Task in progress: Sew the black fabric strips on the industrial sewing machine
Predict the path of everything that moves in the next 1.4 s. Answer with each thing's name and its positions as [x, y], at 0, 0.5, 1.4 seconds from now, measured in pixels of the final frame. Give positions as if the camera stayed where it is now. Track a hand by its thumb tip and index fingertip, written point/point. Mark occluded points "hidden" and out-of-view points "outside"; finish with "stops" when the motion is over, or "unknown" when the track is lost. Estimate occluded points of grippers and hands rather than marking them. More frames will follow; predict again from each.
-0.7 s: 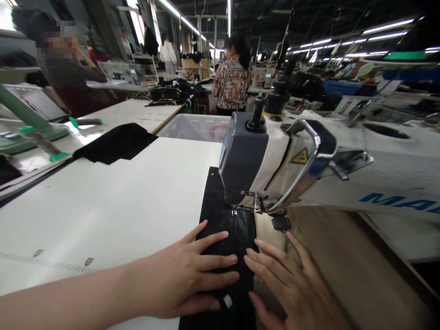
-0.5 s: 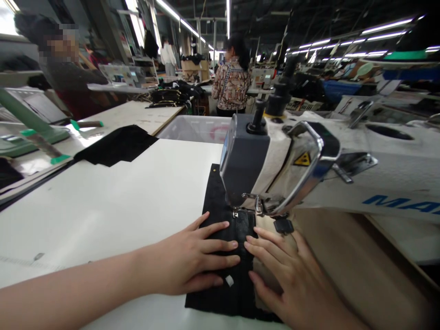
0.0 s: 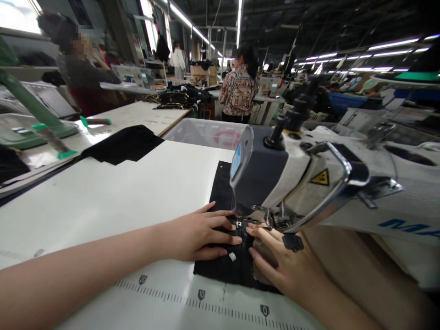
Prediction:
left hand: [223, 253]/[241, 243] [225, 271]/[239, 240] [224, 260]/[237, 256]

